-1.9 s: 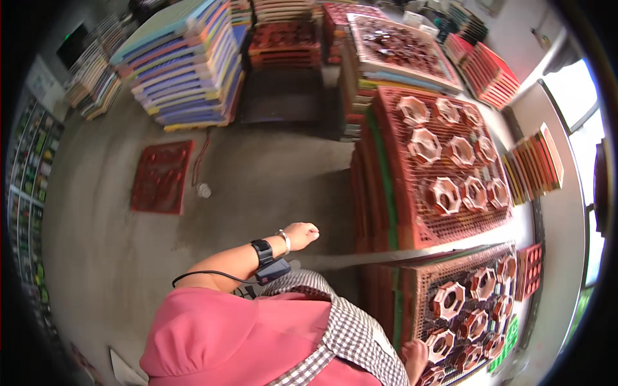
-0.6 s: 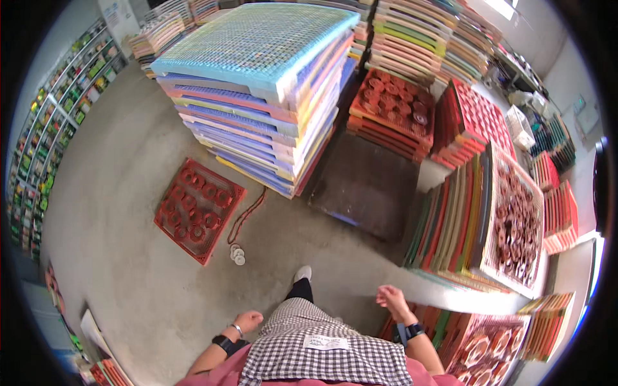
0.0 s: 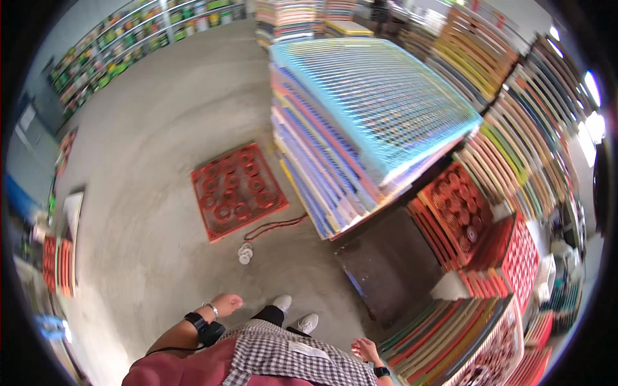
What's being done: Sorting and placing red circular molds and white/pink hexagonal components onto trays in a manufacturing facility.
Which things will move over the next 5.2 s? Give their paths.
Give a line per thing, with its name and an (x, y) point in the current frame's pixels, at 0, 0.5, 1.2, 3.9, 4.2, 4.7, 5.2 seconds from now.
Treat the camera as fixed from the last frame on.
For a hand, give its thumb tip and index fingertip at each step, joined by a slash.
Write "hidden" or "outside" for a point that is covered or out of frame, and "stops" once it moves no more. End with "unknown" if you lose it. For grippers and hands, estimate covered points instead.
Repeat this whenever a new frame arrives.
left hand: (239, 303)/(238, 302) (167, 341)/(165, 338) (105, 239)/(108, 241) (300, 28)/(300, 29) (309, 34)/(308, 35) (353, 26)/(353, 27) (365, 29)/(363, 30)
right hand: (357, 338)/(353, 339) (280, 275)/(280, 276) (210, 221)/(213, 223) (319, 58)/(318, 60) (364, 40)/(363, 42) (377, 46)/(376, 47) (410, 42)/(409, 43)

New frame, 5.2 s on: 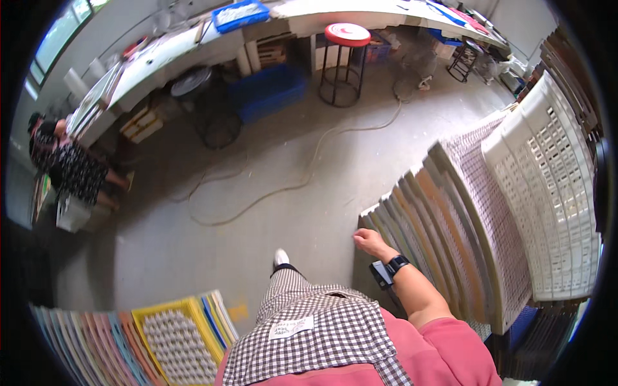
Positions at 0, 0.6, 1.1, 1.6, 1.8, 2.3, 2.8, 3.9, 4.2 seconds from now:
black mesh tray with beige frame: hidden (524, 122) (524, 122) (524, 122) (524, 122) (531, 123) (533, 139) (482, 28) (427, 23)
left hand: (238, 347)/(243, 350) (224, 115)/(226, 118) (294, 109)/(291, 110) (417, 50)/(416, 55) (457, 62)/(456, 68) (517, 101)/(519, 104) (521, 123)/(524, 127) (517, 89)/(518, 96) (480, 86)/(480, 91)
right hand: (355, 237)/(353, 238) (363, 137)/(361, 140) (425, 101)/(423, 104) (486, 122)/(485, 134) (491, 136)/(486, 148) (502, 138)/(500, 147) (504, 142)/(499, 144) outside unknown

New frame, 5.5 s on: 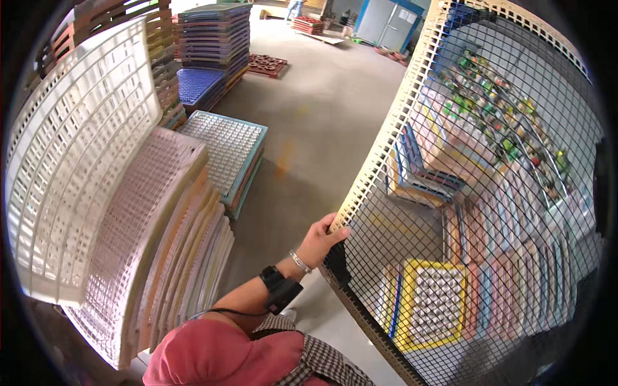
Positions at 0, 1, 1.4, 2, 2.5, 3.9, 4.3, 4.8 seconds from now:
black mesh tray with beige frame: (483, 212) (352, 52) (319, 37) (261, 24) (230, 18) (218, 20) stops
left hand: (349, 231)/(349, 219) (310, 69)/(304, 72) (289, 51)/(284, 53) (245, 33)/(238, 35) (222, 20)/(216, 23) (255, 20)/(254, 23) (271, 48)/(271, 50) (270, 41)/(270, 42)

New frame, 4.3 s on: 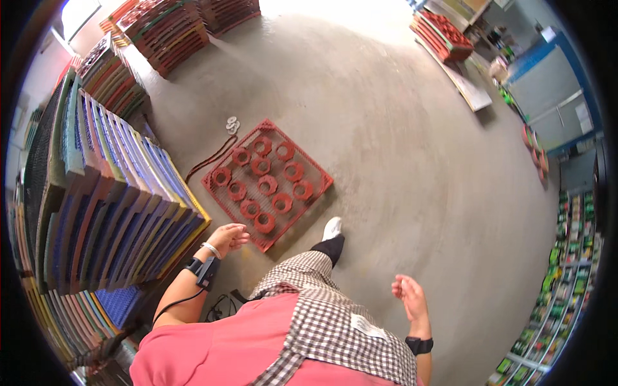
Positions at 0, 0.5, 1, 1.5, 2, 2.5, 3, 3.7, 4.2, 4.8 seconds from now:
dark brown flat cart: hidden (127, 145) (127, 145) (127, 145) (127, 145) (127, 145) (127, 145) (127, 145) (127, 145) (107, 67)
red pull rope: hidden hidden hidden hidden hidden hidden hidden (153, 98) (125, 59) (145, 36)
red mesh tray of octagonal molds: (77, 201) (77, 201) (77, 201) (77, 201) (77, 201) (77, 201) (77, 201) (77, 201) (77, 201) (71, 80)
stack of red trays: hidden hidden hidden (90, 160) (90, 160) (90, 160) (90, 160) (90, 160) (90, 160) (87, 74)
left hand: (240, 226)/(244, 226) (279, 133)/(281, 134) (265, 175)/(267, 180) (217, 104)/(220, 109) (212, 96)/(216, 100) (171, 82)/(176, 84) (211, 61)/(216, 59) (181, 72)/(186, 73) (171, 59)/(173, 63) (205, 42)/(206, 45)
right hand: (406, 282)/(399, 278) (442, 208)/(439, 211) (375, 32)/(374, 35) (282, 19)/(283, 22) (186, 29)/(187, 31) (151, 77)/(153, 79) (157, 110)/(153, 114) (160, 69)/(163, 68) (139, 32)/(138, 34) (164, 13)/(164, 14)

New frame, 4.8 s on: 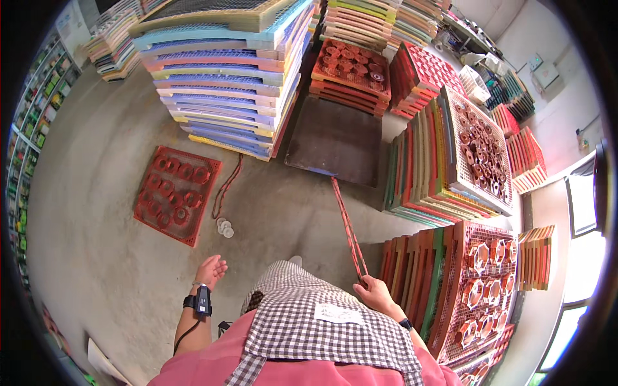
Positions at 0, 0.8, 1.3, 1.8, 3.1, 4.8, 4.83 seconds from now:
dark brown flat cart: (337, 138) (328, 172) (313, 199) (305, 241) (260, 345) outside outside
red pull rope: (349, 230) (329, 283) (325, 316) (315, 363) outside outside outside
red mesh tray of octagonal molds: (352, 66) (346, 88) (337, 105) (334, 140) (277, 286) outside outside
stack of red trays: (348, 98) (335, 134) (319, 161) (314, 217) (247, 364) outside outside
left hand: (214, 258)/(219, 258) (197, 329)/(200, 326) (178, 327)/(182, 324) (185, 353)/(189, 350) (169, 384)/(173, 381) outside outside/(142, 385)
right hand: (356, 286)/(364, 286) (332, 322)/(342, 321) (353, 350)/(349, 355) outside outside unknown

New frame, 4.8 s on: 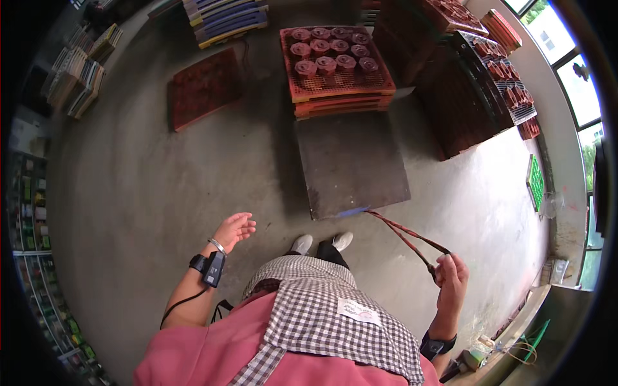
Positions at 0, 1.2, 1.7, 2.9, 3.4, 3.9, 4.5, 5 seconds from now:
dark brown flat cart: (351, 162) (280, 348) (277, 340) (282, 278) stops
red pull rope: (409, 236) outside (279, 383) (242, 304) (281, 277) (288, 293) stops
red mesh tray of octagonal molds: (334, 57) (264, 305) (286, 305) (327, 188) (327, 188) (327, 188) (318, 179) (322, 165)
stack of red trays: (343, 106) (263, 369) (274, 366) (326, 259) stops
left hand: (245, 218)/(251, 218) outside outside (253, 305)/(246, 301) (273, 285)/(258, 285) (319, 283)/(310, 286) (312, 262)/(316, 265) (305, 265)/(309, 264)
right hand: (448, 255)/(438, 262) outside outside (415, 355)/(413, 352) (454, 284)/(450, 281) (424, 177)/(421, 179) (365, 139)/(367, 143) (364, 138)/(367, 146)

